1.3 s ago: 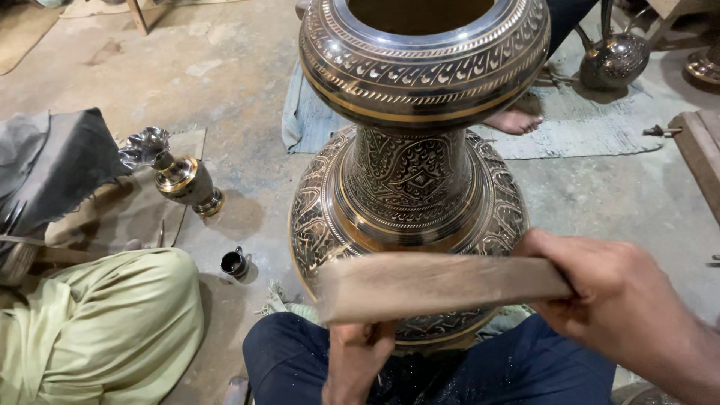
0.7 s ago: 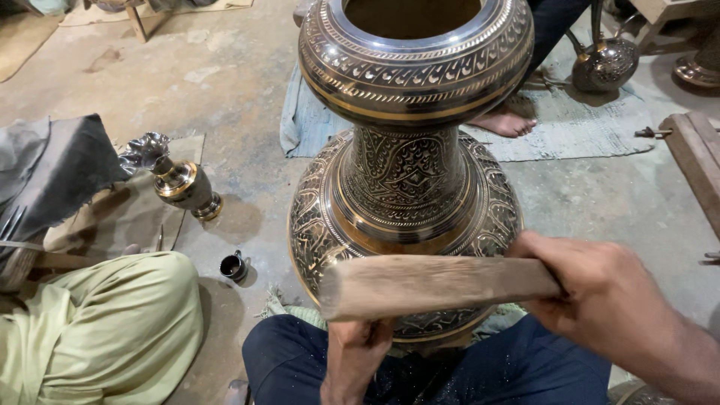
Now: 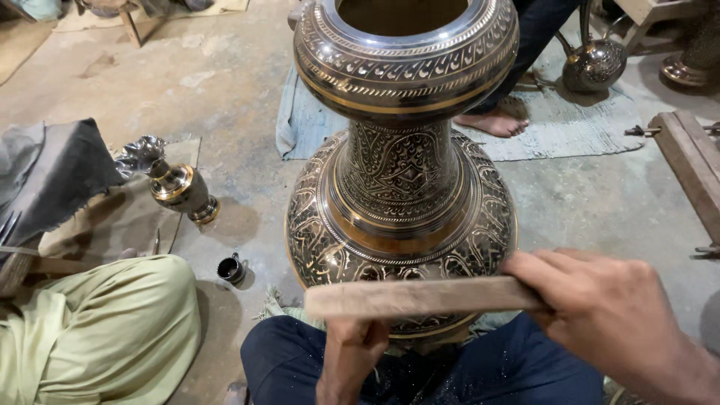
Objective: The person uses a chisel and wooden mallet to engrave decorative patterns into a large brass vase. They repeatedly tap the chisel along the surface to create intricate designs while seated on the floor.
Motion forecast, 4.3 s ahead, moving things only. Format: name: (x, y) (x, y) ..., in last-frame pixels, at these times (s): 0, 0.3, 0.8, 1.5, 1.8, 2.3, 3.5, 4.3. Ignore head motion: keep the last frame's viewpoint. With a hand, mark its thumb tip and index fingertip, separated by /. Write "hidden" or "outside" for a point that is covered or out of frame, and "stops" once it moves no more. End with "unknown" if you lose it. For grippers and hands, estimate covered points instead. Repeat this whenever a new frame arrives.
wooden mallet stick: (430, 297) (471, 303) (476, 282) (473, 294) (480, 307) (596, 356) (514, 335) (648, 373)
metal chisel: hidden hidden hidden hidden hidden (409, 301) (384, 306) (396, 252)
left hand: (386, 313)/(392, 287) (390, 311)/(399, 283) (394, 296)/(401, 279) (391, 299)/(395, 282) (382, 307)/(396, 291) (389, 314)/(401, 293) (369, 306)/(383, 289) (379, 259)/(404, 233)
right hand: (523, 299)/(515, 269) (530, 312)/(522, 278) (534, 310)/(539, 290) (542, 314)/(539, 298) (535, 319)/(537, 289) (553, 337)/(549, 302) (540, 311)/(550, 304) (587, 377)/(580, 357)

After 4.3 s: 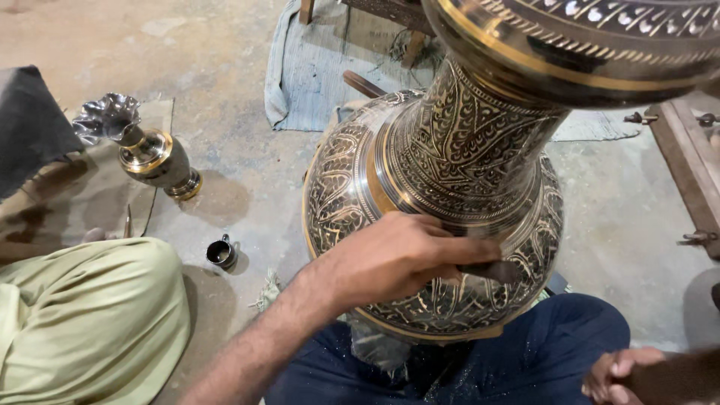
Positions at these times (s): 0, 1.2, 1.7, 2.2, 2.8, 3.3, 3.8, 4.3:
wooden mallet stick: (681, 377) (651, 369) (646, 363) (576, 327) (577, 300) (556, 266) (574, 214) (503, 232)
metal chisel: (486, 269) (494, 291) (490, 290) (484, 279) (470, 264) (454, 252) (456, 243) (438, 248)
left hand: (459, 275)/(499, 248) (468, 266)/(519, 275) (457, 273)/(506, 269) (451, 273)/(500, 262) (448, 274)/(484, 243) (440, 271)/(459, 232) (433, 269)/(448, 232) (428, 264)/(439, 237)
right hand: (617, 380)/(608, 360) (582, 359)/(575, 342) (583, 370)/(571, 342) (599, 348)/(593, 320) (608, 332)/(601, 299) (615, 314)/(596, 275) (584, 275)/(579, 245) (586, 266)/(571, 230)

